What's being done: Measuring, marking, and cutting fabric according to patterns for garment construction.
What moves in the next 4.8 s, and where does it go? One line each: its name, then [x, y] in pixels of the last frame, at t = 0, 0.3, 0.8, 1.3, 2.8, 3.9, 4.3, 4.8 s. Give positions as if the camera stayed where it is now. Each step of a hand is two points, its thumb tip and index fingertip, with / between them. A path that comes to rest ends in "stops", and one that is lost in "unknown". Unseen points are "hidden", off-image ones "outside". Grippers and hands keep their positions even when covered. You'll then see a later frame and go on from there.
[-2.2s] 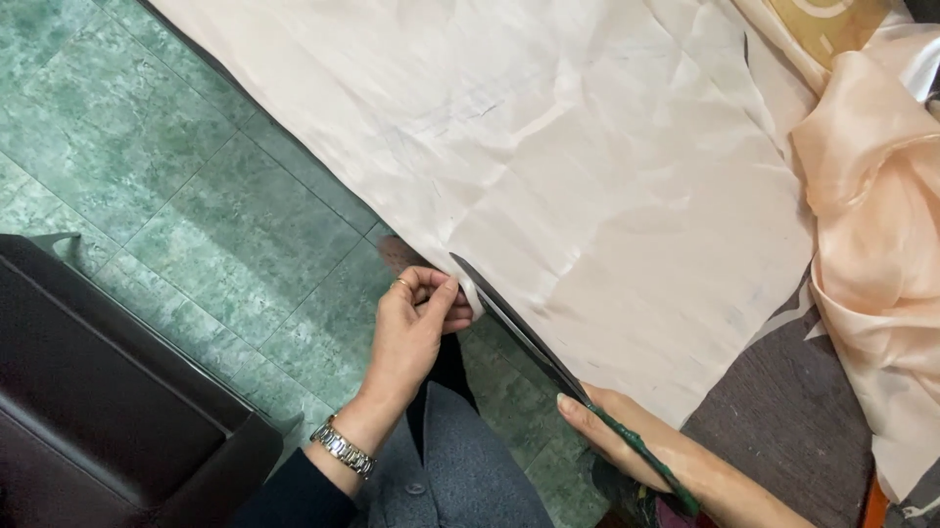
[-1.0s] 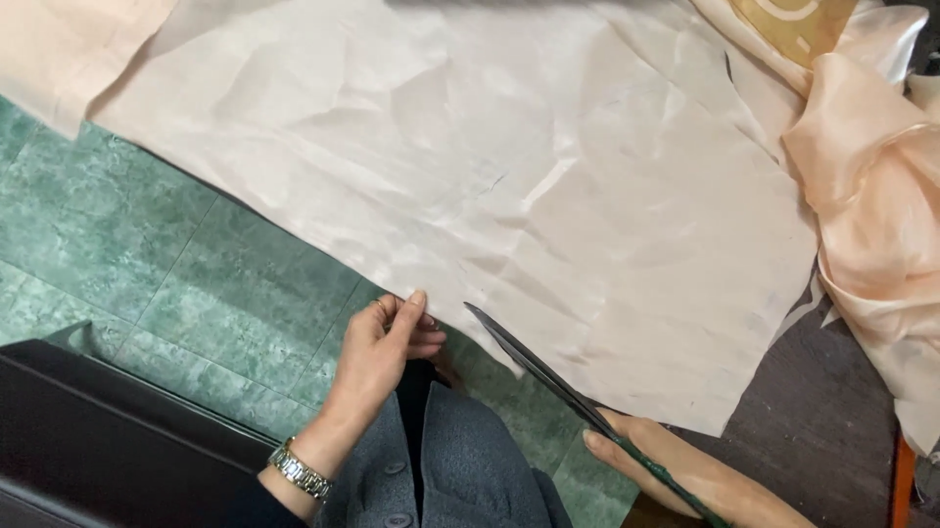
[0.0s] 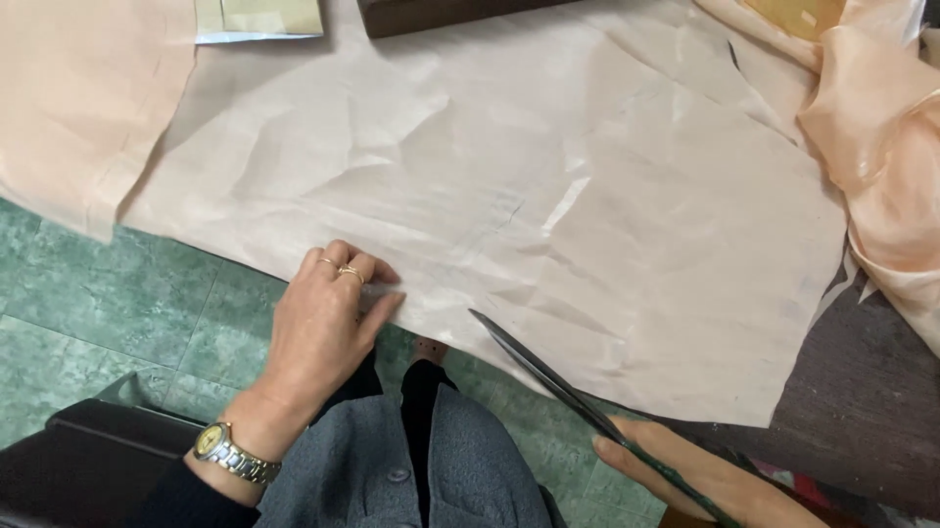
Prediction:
green-handled tailor's shears: [584, 406] [570, 404] [561, 399] [553, 393] [490, 463] [317, 479] [310, 474] [315, 442]
long narrow fabric strip: hidden hidden hidden hidden [525, 373] [525, 373] [480, 360] [435, 347]
left hand: [398, 297]/[387, 283] [397, 301]/[389, 285] [399, 300]/[391, 287] [398, 300]/[390, 286] [357, 343]/[381, 296] [458, 320]/[463, 299] [513, 366]/[520, 375] [498, 377]/[500, 369]

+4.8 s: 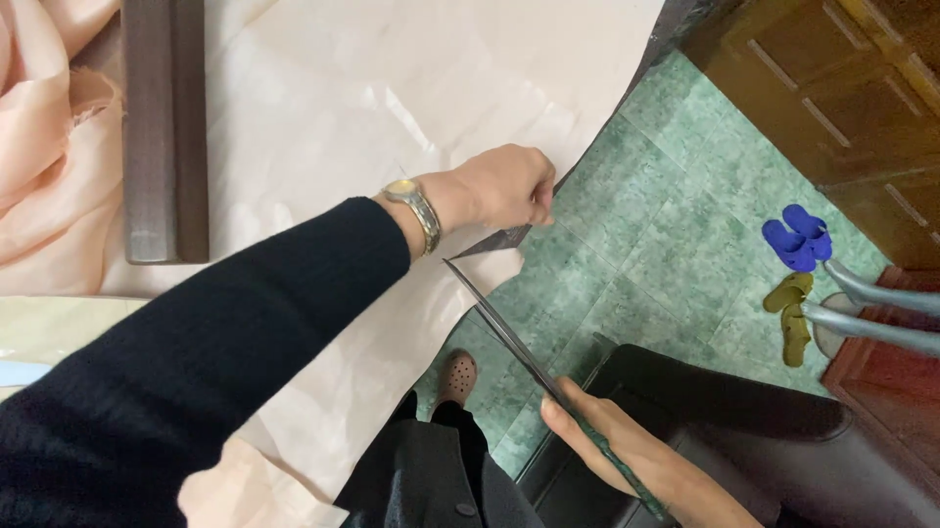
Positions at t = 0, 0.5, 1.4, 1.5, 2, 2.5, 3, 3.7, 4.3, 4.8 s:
green-handled tailor's shears: [546, 384] [539, 383] [535, 385] [535, 387] [535, 384] [534, 383] [532, 375] [519, 354] [510, 346] [506, 353]
long narrow fabric strip: [496, 268] [487, 280] [489, 274] [489, 273] [492, 273] [492, 271] [503, 229] [10, 106] [33, 133] [33, 133]
left hand: [542, 221]/[535, 217] [519, 250]/[542, 241] [513, 268]/[524, 242] [515, 266]/[517, 243] [520, 267]/[516, 250] [526, 267]/[520, 251] [532, 204]/[509, 203] [87, 127]/outside [367, 226]/[333, 161] [363, 228]/[332, 166]
right hand: [539, 404]/[538, 400] [525, 402]/[525, 420] [527, 400]/[519, 396] [528, 400]/[527, 374] [527, 402]/[527, 416] [527, 404]/[524, 414] [523, 389]/[538, 428] [512, 373]/[519, 396] [502, 365]/[494, 393] [498, 376]/[501, 394]

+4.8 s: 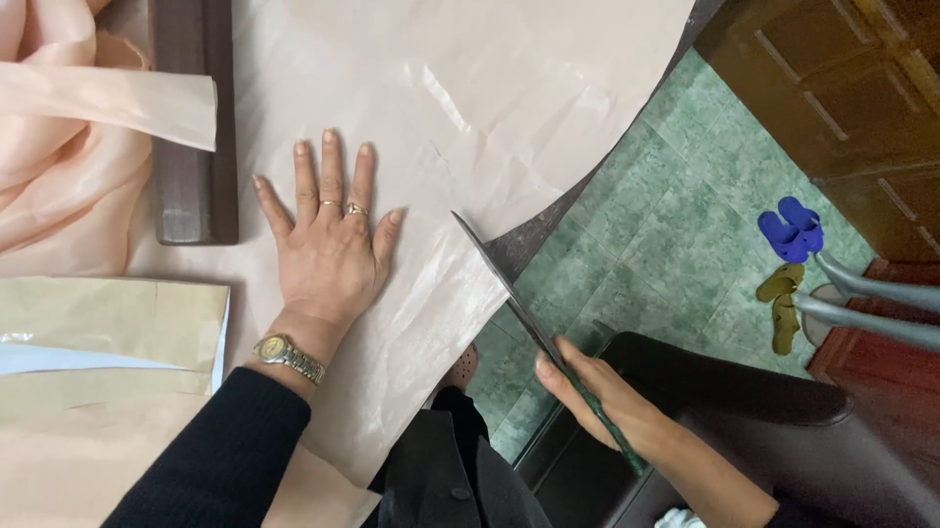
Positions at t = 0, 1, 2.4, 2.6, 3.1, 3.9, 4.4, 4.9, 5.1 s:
green-handled tailor's shears: [540, 340] [541, 340] [511, 308] [496, 290] [491, 281] [473, 246] [456, 228] [429, 199] [420, 198]
left hand: [400, 212]/[367, 147] [397, 215]/[366, 148] [395, 220]/[363, 154] [392, 221]/[346, 150] [393, 221]/[346, 151] [394, 221]/[342, 151] stops
right hand: [534, 363]/[533, 381] [538, 357]/[516, 339] [504, 319]/[524, 367] [489, 303]/[500, 331] [484, 285]/[488, 306] [450, 242]/[465, 248] [428, 226]/[449, 242] [399, 187]/[422, 212] [389, 190]/[400, 223]

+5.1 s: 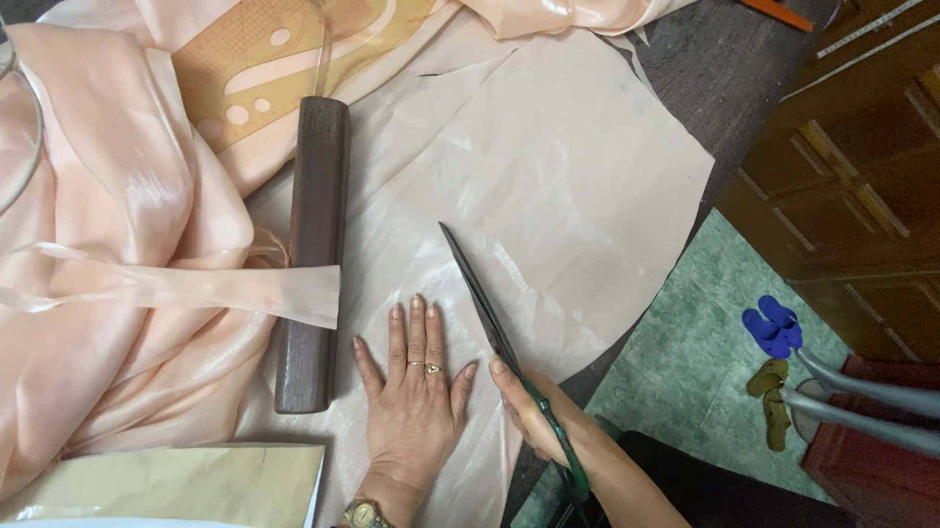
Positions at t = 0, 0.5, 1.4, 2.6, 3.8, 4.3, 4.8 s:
green-handled tailor's shears: [507, 356] [498, 359] [480, 330] [462, 262] [455, 228] [447, 205] [446, 190]
left hand: [474, 368]/[433, 308] [474, 367]/[434, 308] [449, 324]/[424, 260] [379, 129]/[393, 129] [375, 127]/[390, 118] [380, 122]/[393, 123] [381, 120]/[393, 119]
right hand: [489, 356]/[481, 371] [481, 354]/[496, 402] [467, 317]/[476, 373] [448, 249]/[457, 309] [439, 209]/[456, 271] [429, 193]/[434, 246] [427, 173]/[432, 228]

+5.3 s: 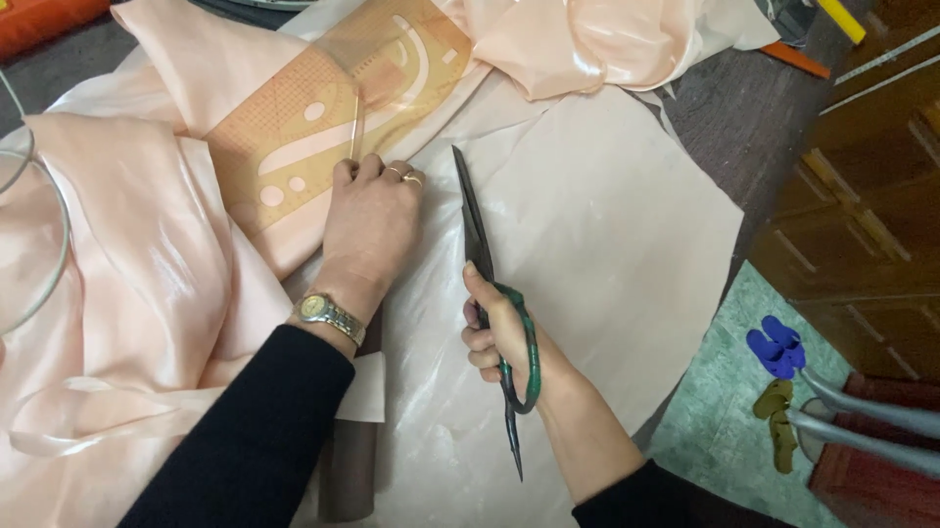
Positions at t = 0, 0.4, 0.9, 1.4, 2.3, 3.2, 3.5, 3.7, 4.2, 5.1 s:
green-handled tailor's shears: [485, 279] [624, 351] [719, 259] [751, 222] [771, 123] [736, 111] [734, 109] [728, 111] [733, 110] [724, 115]
long narrow fabric strip: [159, 411] [159, 411] [287, 432] [196, 318] outside outside stops
crumpled peach satin fabric: [590, 40] [590, 40] [590, 40] [590, 40] [590, 40] outside outside outside outside outside
left hand: [404, 194]/[414, 193] [406, 196]/[411, 184] [184, 463]/[187, 363] [112, 327]/[99, 296] outside outside outside outside outside outside
right hand: [469, 262]/[476, 316] [611, 362]/[607, 373] [703, 268]/[697, 292] [741, 239]/[733, 249] [768, 144]/[746, 115] [760, 120]/[730, 103] [758, 118]/[728, 102] [754, 119]/[725, 102] [758, 119]/[728, 106] [752, 125]/[719, 109]

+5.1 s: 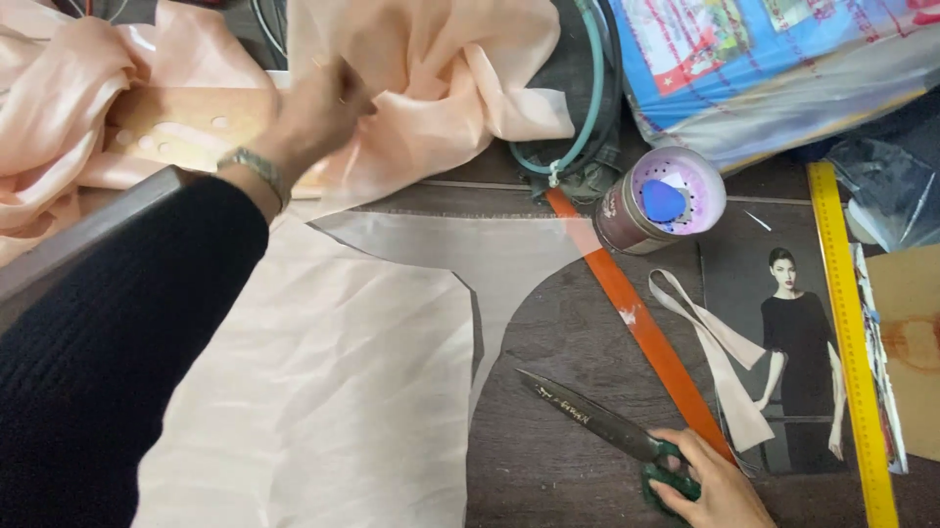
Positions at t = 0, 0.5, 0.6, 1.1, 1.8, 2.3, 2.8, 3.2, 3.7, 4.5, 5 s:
green-handled tailor's shears: [632, 439] [588, 383] [602, 399] [627, 438] [632, 372] [632, 371] [638, 366] stops
crumpled peach satin fabric: [426, 81] [434, 103] stops
curved sheer fabric offcut: [507, 257] [512, 252] [510, 250] [670, 242] [850, 314] [850, 314] [850, 314] [850, 314] [850, 314] [850, 314] [860, 316]
blue tailor's chalk: [662, 201] [662, 201] [662, 201] [662, 201] [662, 201] [662, 201] [662, 201] [679, 189] [684, 185] [866, 386] [860, 446]
yellow straight ruler: [850, 337] [850, 337] [850, 337] [850, 337] [850, 337] [850, 337] [850, 337] [850, 337] [850, 337] [864, 288] [841, 293]
left hand: [357, 90]/[357, 96] [447, 250]/[448, 214] [450, 228]/[453, 223] [747, 242]/[718, 238] [571, 371]/[578, 332] [306, 441]/[303, 402] [375, 423]/[376, 388] [381, 451]/[382, 414] [366, 475]/[369, 442] [719, 401]/[723, 394] [770, 348]/[776, 346]
right hand: [650, 478]/[644, 431] [577, 414]/[591, 384] [587, 424]/[606, 393] [633, 480]/[638, 430] [642, 410]/[658, 359] [646, 400]/[649, 363] [722, 308]/[711, 301] [675, 195]/[692, 174] [674, 193]/[708, 170] [861, 388]/[866, 388] [847, 443]/[857, 450]

